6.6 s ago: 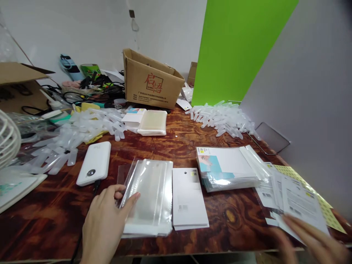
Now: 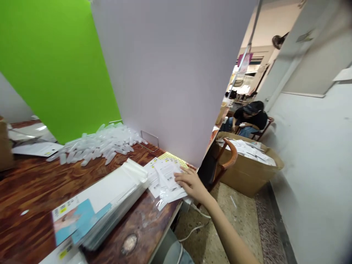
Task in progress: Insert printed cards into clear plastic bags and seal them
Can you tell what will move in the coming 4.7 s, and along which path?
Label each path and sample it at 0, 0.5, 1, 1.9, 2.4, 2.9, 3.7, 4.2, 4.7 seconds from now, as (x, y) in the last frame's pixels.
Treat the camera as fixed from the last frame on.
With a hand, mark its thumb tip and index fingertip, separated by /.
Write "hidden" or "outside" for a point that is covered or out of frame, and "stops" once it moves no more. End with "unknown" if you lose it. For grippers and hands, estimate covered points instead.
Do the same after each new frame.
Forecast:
white printed card: (63, 255) outside outside outside outside outside outside outside (146, 196)
clear plastic bag: hidden hidden hidden hidden hidden hidden hidden outside (142, 202)
right hand: (178, 179)/(178, 175) outside outside outside unknown

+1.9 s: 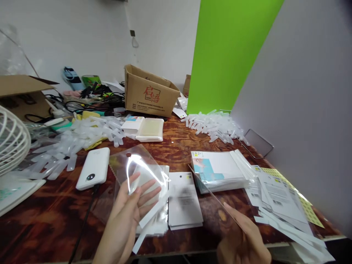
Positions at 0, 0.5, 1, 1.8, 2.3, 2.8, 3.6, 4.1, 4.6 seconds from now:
white printed card: (209, 192) (198, 199) (184, 207) (187, 205) (202, 197) (283, 200) stops
clear plastic bag: (137, 183) (149, 178) (174, 184) (186, 200) (203, 203) (282, 203) stops
white printed card: (184, 198) (184, 198) (184, 198) (184, 198) (184, 198) (184, 198) (181, 220) (179, 218) (176, 215)
clear plastic bag: hidden hidden hidden (145, 196) (145, 196) (145, 196) (121, 204) (141, 191) (164, 174)
left hand: (142, 183)/(140, 174) (149, 184)/(152, 173) (172, 203)/(179, 194) (179, 211)/(186, 199) (199, 237)/(202, 213) (121, 210)/(102, 210) (122, 231)/(100, 217) (136, 204)/(122, 184) (155, 194)/(172, 183)

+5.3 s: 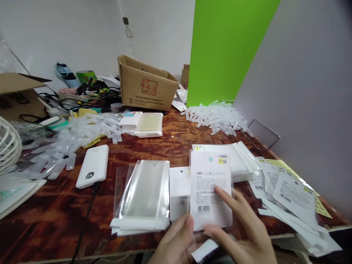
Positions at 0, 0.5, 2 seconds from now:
white printed card: (211, 188) (289, 192) (283, 196)
clear plastic bag: (211, 194) (289, 195) (282, 198)
clear plastic bag: (144, 194) (145, 194) (145, 166)
left hand: (191, 213)/(209, 204) (137, 186)/(125, 180) (140, 184)/(149, 175)
right hand: (211, 225)/(217, 193) (269, 195)/(273, 187) unknown

